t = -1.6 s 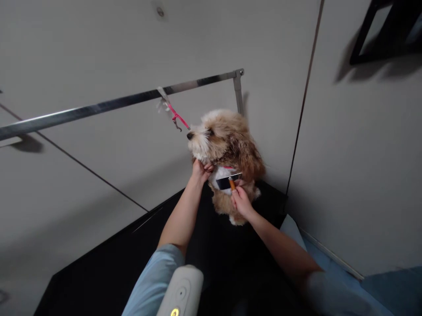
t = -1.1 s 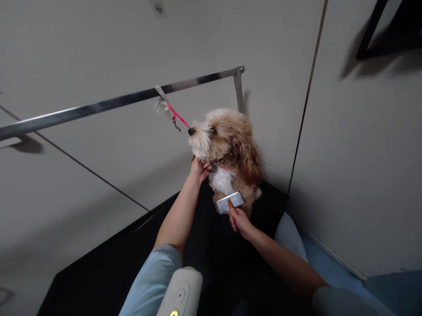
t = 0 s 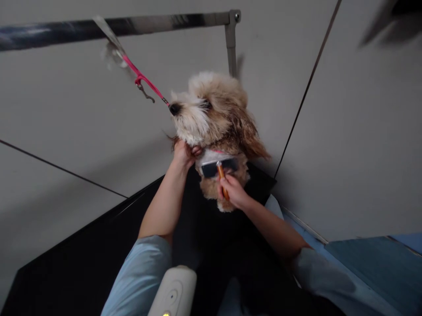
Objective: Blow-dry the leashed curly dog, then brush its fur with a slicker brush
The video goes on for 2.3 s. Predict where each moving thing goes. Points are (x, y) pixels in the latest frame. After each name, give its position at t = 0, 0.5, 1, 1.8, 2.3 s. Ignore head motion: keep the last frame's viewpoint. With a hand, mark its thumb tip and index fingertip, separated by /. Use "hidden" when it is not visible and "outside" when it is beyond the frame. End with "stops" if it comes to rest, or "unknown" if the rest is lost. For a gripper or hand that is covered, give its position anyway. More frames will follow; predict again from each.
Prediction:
slicker brush with orange handle: (220, 169) (220, 180) (213, 189) (221, 169) (224, 181)
left hand: (189, 123)/(186, 143) (182, 127)/(182, 147) (175, 130)/(177, 146) (186, 122)/(185, 139) (192, 124)/(190, 140)
right hand: (215, 180)/(217, 186) (214, 186)/(217, 192) (213, 186)/(211, 193) (215, 181)/(218, 187) (218, 180)/(221, 187)

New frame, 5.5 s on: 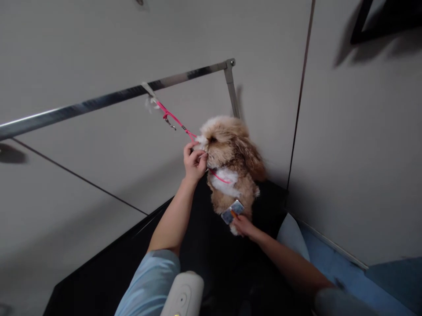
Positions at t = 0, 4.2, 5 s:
slicker brush with orange handle: (233, 212) (227, 197) (232, 194)
left hand: (206, 153)/(203, 156) (186, 164)/(202, 157) (179, 157)/(193, 151)
right hand: (226, 211)/(234, 218) (225, 207)/(227, 212) (226, 206)/(229, 211)

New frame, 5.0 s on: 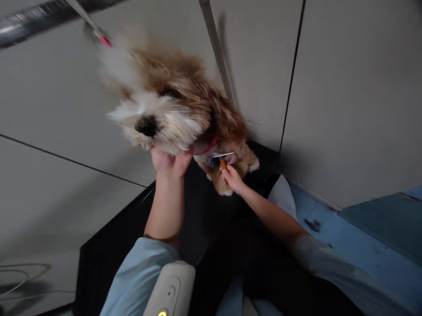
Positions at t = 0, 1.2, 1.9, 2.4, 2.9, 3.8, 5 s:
slicker brush with orange handle: (222, 161) (220, 175) (224, 159) (221, 174) (219, 156) (220, 136) (226, 178)
left hand: (149, 118)/(165, 110) (202, 140)/(200, 134) (204, 133)/(194, 123) (195, 132)/(193, 124) (196, 138)/(197, 133) unknown
right hand: (216, 172)/(220, 177) (217, 179)/(221, 182) (219, 171)/(224, 177) (218, 172)/(223, 177) (215, 168)/(218, 173) (226, 153)/(227, 160) (222, 172)/(226, 176)

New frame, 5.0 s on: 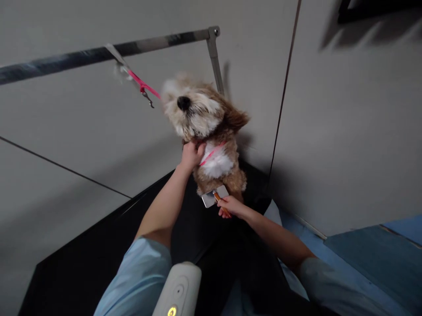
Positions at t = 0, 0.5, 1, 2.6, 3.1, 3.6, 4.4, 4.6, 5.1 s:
slicker brush with orange handle: (216, 197) (218, 170) (216, 195) (216, 187) (223, 174) (215, 190) (225, 174) (216, 192) (220, 180)
left hand: (203, 143)/(202, 142) (204, 148)/(202, 148) (203, 152)/(201, 154) (215, 157)/(211, 157) (217, 158)/(209, 157) (216, 158)/(209, 157) (217, 163)/(213, 152) (217, 158)/(212, 151) (216, 157)/(209, 152)

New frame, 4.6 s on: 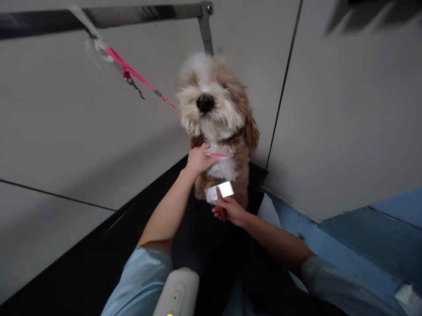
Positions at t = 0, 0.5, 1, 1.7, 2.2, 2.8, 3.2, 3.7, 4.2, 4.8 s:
slicker brush with orange handle: (219, 192) (222, 179) (219, 180) (220, 176) (232, 182) (226, 166) (225, 176) (217, 183) (220, 194) (220, 176)
left hand: (217, 156)/(210, 148) (215, 155)/(206, 150) (214, 155)/(207, 151) (219, 154)/(211, 152) (217, 154)/(208, 155) (211, 153)/(203, 158) (205, 152)/(199, 159) (202, 151)/(197, 158) (204, 154)/(198, 159) (205, 156)/(200, 159)
right hand: (213, 190)/(217, 195) (212, 188)/(215, 193) (210, 187)/(214, 192) (218, 189)/(221, 191) (225, 187)/(230, 193) (219, 182)/(222, 188) (217, 182)/(220, 188) (217, 187)/(218, 193) (212, 194)/(217, 198) (215, 184)/(217, 190)

